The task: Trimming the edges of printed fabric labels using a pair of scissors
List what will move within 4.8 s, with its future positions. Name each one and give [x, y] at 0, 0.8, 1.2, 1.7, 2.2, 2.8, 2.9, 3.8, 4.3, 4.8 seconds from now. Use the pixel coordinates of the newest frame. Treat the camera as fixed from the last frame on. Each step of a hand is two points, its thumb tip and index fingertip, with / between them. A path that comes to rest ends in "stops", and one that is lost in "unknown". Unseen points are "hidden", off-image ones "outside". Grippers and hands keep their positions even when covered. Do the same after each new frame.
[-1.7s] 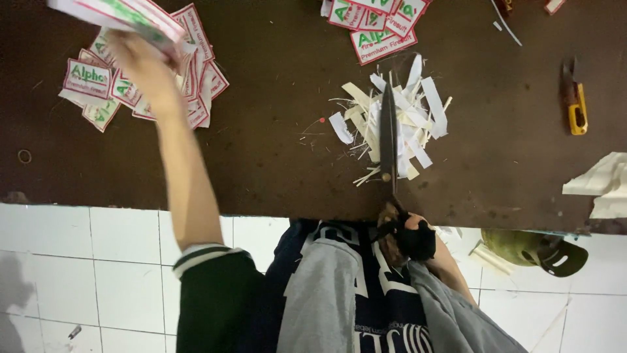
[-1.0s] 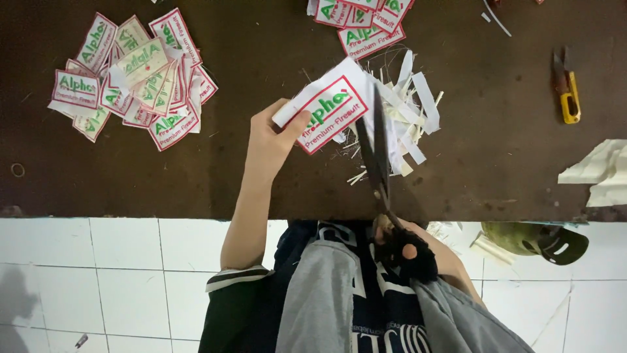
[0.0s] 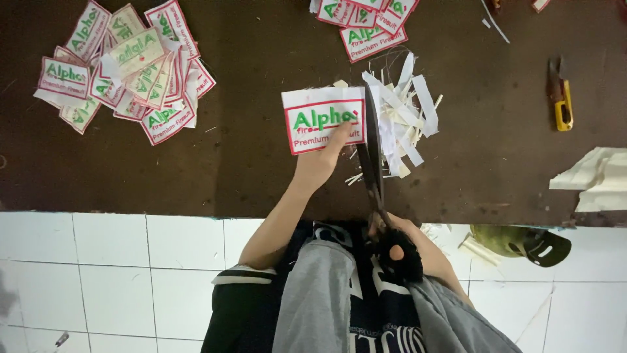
red-bordered Alpha fabric label: [324, 120] [318, 130] [318, 131] [317, 133] [316, 137] [313, 138] [313, 140] [312, 142] [303, 136] [318, 148]
left hand: [347, 139]/[339, 123] [348, 139]/[339, 131] [345, 138]/[337, 134] [356, 137]/[347, 137] [354, 138]/[347, 145] [357, 136]/[339, 145] [356, 137]/[342, 146] [356, 140]/[340, 148] [346, 135]/[330, 147] [358, 156]/[354, 147]
right hand: [394, 251]/[364, 223] [388, 249]/[374, 237] [383, 244]/[372, 234] [388, 251]/[369, 236] [386, 248]/[371, 234] [386, 256]/[368, 235] [385, 258]/[368, 235] [369, 245]/[377, 238] [371, 242]/[381, 239] [379, 257]/[369, 237]

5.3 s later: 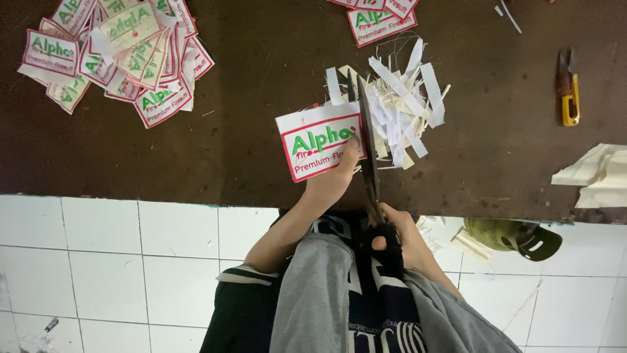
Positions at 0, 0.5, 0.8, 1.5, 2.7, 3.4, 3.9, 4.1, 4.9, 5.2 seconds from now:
red-bordered Alpha fabric label: [320, 140] [317, 131] [310, 98] [324, 103] [321, 108] [322, 111] [331, 126] [332, 127] [329, 127] [331, 135]
left hand: [360, 141]/[350, 139] [344, 136]/[342, 135] [331, 122]/[333, 128] [347, 137]/[341, 136] [345, 138]/[339, 137] [338, 118]/[333, 115] [348, 131]/[342, 129] [348, 132]/[343, 128] [348, 132]/[342, 125] [347, 138]/[343, 134]
right hand: [371, 244]/[374, 230] [375, 233]/[373, 226] [390, 244]/[367, 226] [380, 248]/[376, 235] [368, 239]/[378, 233] [369, 244]/[375, 236] [374, 244]/[377, 234] [373, 243]/[378, 234] [363, 233]/[378, 231] [365, 239]/[379, 232]

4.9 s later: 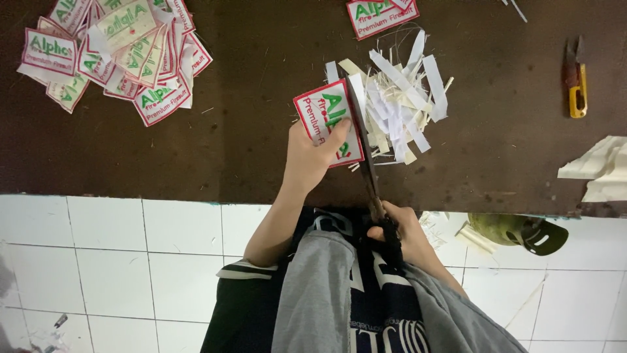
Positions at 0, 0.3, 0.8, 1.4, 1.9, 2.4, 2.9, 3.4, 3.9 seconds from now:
large black scissors: [369, 180] [371, 180] [373, 179] [373, 179] [377, 181] [379, 178] [379, 184] [385, 173] [386, 168]
red-bordered Alpha fabric label: [329, 123] [331, 131] [341, 139] [339, 140] [344, 147] [349, 151] [327, 128] [338, 79] hidden
left hand: [349, 128]/[343, 121] [348, 134]/[344, 130] [357, 143]/[353, 143] [353, 147]/[352, 146] [358, 151]/[357, 147] [362, 154]/[361, 152] [336, 135]/[336, 133] [336, 80]/[337, 64] [279, 9]/outside
right hand: [364, 230]/[380, 227] [366, 235]/[381, 229] [369, 233]/[375, 226] [369, 232]/[375, 227] [379, 236]/[371, 223] [371, 227]/[372, 222] [390, 236]/[365, 205] [406, 231]/[385, 220] [403, 227]/[389, 226]

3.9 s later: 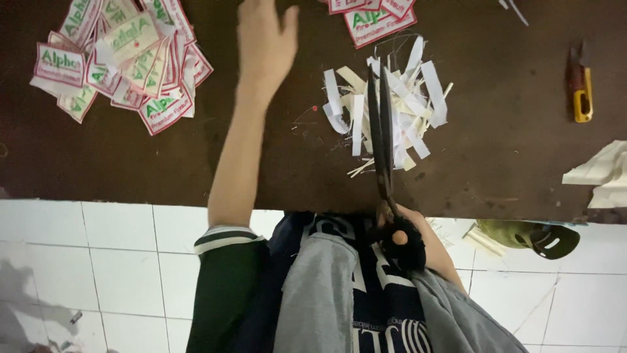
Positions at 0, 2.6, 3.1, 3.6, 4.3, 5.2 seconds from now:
large black scissors: [384, 176] [384, 171] [385, 183] [380, 190] [377, 191] [374, 185]
red-bordered Alpha fabric label: hidden hidden [323, 91] [344, 113] [336, 114] [334, 117]
right hand: [400, 235]/[388, 233] [401, 227]/[385, 227] [396, 249]/[376, 223] [392, 257]/[368, 221] [391, 251]/[375, 232] [372, 243]/[382, 233]

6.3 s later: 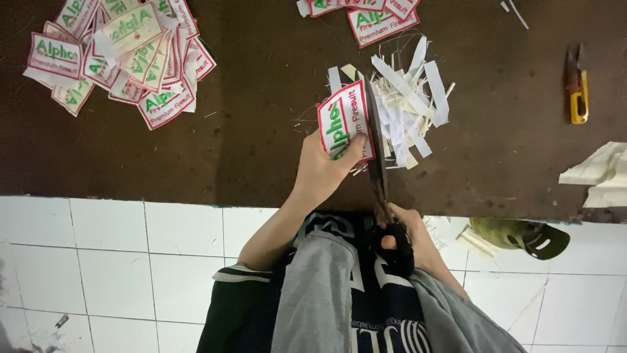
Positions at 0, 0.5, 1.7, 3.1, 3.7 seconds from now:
right hand: [380, 240]/[384, 231] [372, 233]/[387, 231] [390, 238]/[381, 226] [380, 243]/[388, 234] [390, 249]/[381, 234]

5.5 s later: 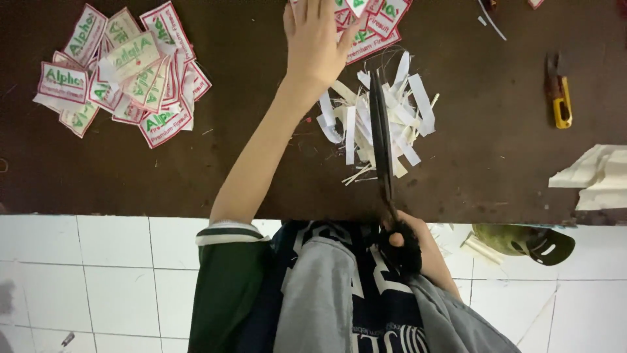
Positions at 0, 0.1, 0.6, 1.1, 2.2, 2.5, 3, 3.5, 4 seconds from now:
large black scissors: [384, 180] [384, 177] [378, 178] [378, 176] [371, 194] [370, 199] [369, 197] stops
red-bordered Alpha fabric label: [345, 5] [337, 20] stops
red-bordered Alpha fabric label: [131, 57] [131, 57] [131, 54] [94, 41] [310, 133] [285, 131] [306, 149] [308, 152] [302, 151]
left hand: [349, 32]/outside [325, 48]/[315, 14] [151, 68]/[136, 45] [95, 51]/[87, 35] [341, 139]/[338, 130] [322, 121]/[326, 146] [336, 138]/[327, 156] [344, 140]/[331, 157] [348, 144]/[333, 157]
right hand: [396, 235]/[388, 235] [395, 233]/[389, 235] [388, 225]/[391, 233] [393, 227]/[388, 233] [388, 255]/[362, 226] [387, 261]/[365, 234] [384, 257]/[365, 234] [385, 257]/[369, 239] [380, 258]/[367, 241]

